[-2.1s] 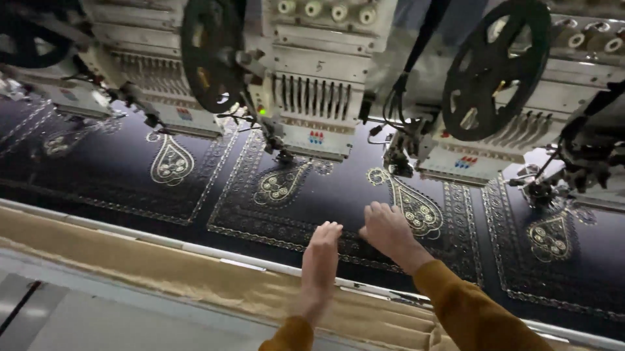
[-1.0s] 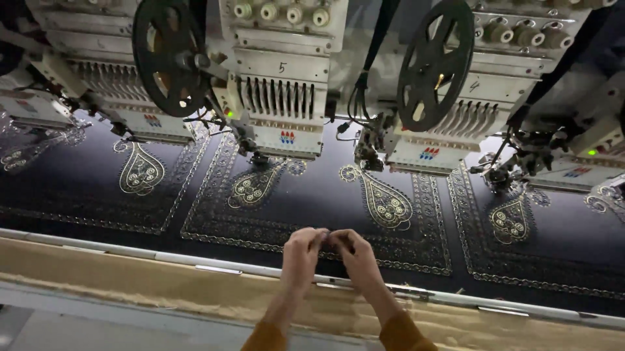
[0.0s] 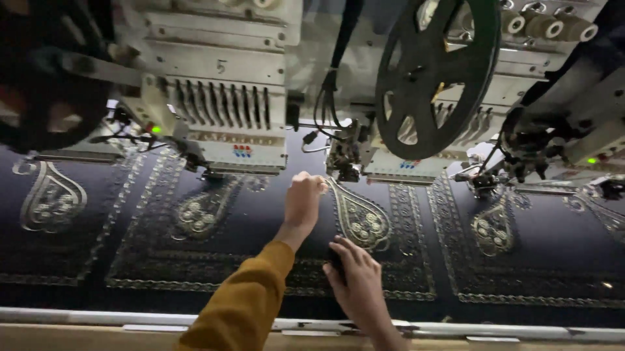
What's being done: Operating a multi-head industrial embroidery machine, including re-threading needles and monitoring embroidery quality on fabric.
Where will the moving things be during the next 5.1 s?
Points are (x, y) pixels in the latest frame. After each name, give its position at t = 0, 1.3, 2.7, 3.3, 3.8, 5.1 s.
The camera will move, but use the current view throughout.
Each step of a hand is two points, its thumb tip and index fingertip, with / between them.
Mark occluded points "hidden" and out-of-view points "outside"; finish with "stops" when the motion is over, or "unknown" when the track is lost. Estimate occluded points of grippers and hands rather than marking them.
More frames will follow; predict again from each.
left hand: (323, 186)/(323, 188) (323, 223)/(319, 229) (175, 223)/(180, 226) (182, 224)/(181, 223) (186, 224)/(176, 231) (191, 225)/(186, 230)
right hand: (326, 267)/(332, 243) (313, 277)/(326, 249) (187, 301)/(203, 256) (182, 294)/(206, 254) (178, 295)/(204, 255) (179, 300)/(203, 258)

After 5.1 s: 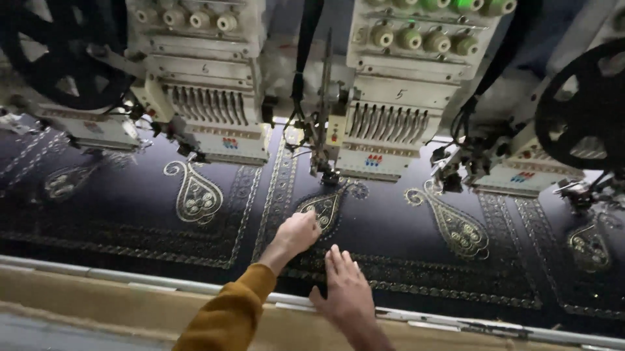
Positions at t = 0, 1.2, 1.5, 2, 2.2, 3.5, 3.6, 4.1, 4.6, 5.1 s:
left hand: (314, 226)/(308, 230) (302, 225)/(299, 224) (303, 229)/(300, 226) (301, 221)/(303, 221) (294, 226)/(306, 221) (334, 222)/(321, 231) (335, 231)/(324, 243) (311, 216)/(310, 214) (310, 214)/(307, 216) (306, 219)/(308, 216)
right hand: (310, 290)/(326, 255) (309, 292)/(323, 256) (308, 295)/(323, 258) (324, 249)/(336, 223) (322, 251)/(335, 225) (317, 264)/(330, 230) (317, 267)/(329, 230) (317, 266)/(328, 238) (314, 270)/(327, 238) (310, 274)/(326, 242)

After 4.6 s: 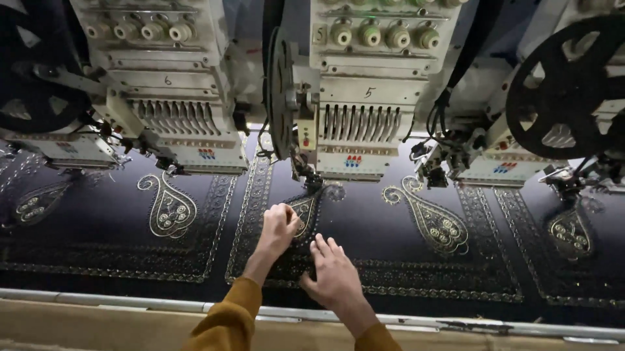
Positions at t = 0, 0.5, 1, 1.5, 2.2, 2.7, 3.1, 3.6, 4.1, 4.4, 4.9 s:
left hand: (298, 218)/(296, 219) (295, 223)/(298, 219) (265, 251)/(268, 245) (215, 256)/(216, 257) (135, 230)/(138, 231) (134, 228)/(134, 228) (144, 227)/(146, 230) (154, 220)/(158, 216) (175, 221)/(180, 222) (136, 220)/(145, 223) (162, 263)/(140, 245)
right hand: (304, 274)/(316, 241) (299, 279)/(315, 245) (302, 281)/(313, 248) (287, 294)/(302, 265) (182, 276)/(178, 253) (142, 269)/(148, 237) (139, 272)/(148, 238) (157, 283)/(156, 257) (163, 285)/(161, 258) (161, 287)/(162, 258) (162, 287)/(168, 264)

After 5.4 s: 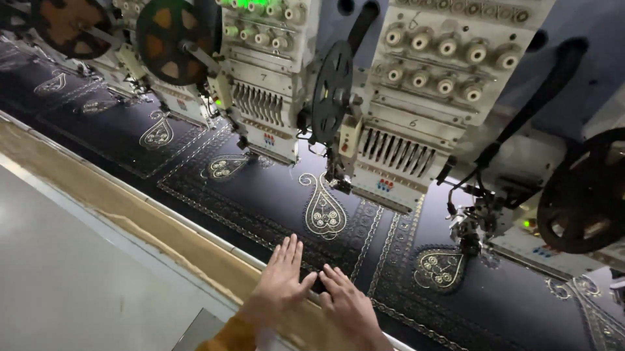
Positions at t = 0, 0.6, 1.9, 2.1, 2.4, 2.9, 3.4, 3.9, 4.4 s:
left hand: (319, 272)/(303, 242) (295, 262)/(304, 262) unknown
right hand: (328, 297)/(322, 275) (329, 316)/(326, 298) unknown

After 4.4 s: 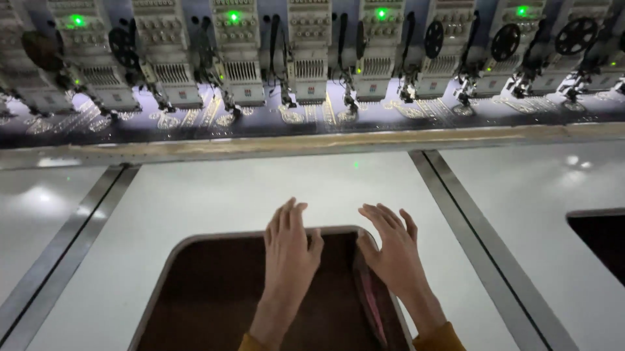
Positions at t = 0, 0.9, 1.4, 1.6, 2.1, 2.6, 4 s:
thin gold thread strand: hidden hidden hidden hidden (357, 105) (371, 113) (365, 111)
left hand: (317, 229)/(307, 207) (338, 94)/(337, 89) (363, 113)/(362, 112) (364, 113)/(361, 111) (367, 111)/(364, 114) (370, 108)/(369, 110) (366, 113)/(365, 113)
right hand: (361, 232)/(359, 210) (350, 103)/(350, 94) (367, 121)/(371, 118) (369, 124)/(372, 121) (367, 125)/(372, 118) (371, 119)/(372, 117) (368, 114)/(366, 113)

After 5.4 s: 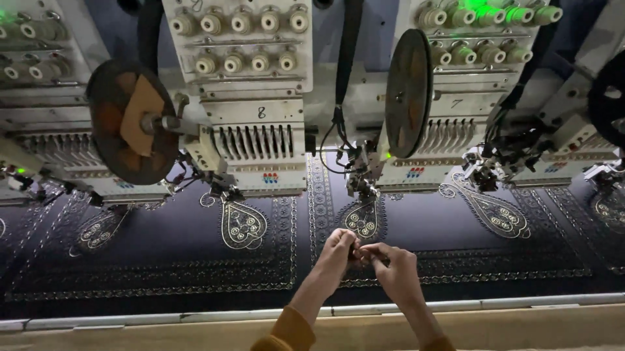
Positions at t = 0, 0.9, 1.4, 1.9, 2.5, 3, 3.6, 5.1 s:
thin gold thread strand: hidden hidden hidden (370, 233) (390, 249) hidden hidden hidden
left hand: (354, 238)/(357, 241) (302, 270)/(309, 266) (364, 258)/(370, 251) (377, 258)/(377, 257) (386, 258)/(387, 260) (317, 281)/(307, 265) (263, 262)/(262, 255) (273, 264)/(275, 264)
right hand: (368, 258)/(360, 249) (337, 293)/(341, 277) (394, 277)/(395, 260) (397, 273)/(405, 260) (434, 287)/(436, 273) (398, 280)/(402, 273) (308, 288)/(324, 277) (291, 265)/(290, 268)

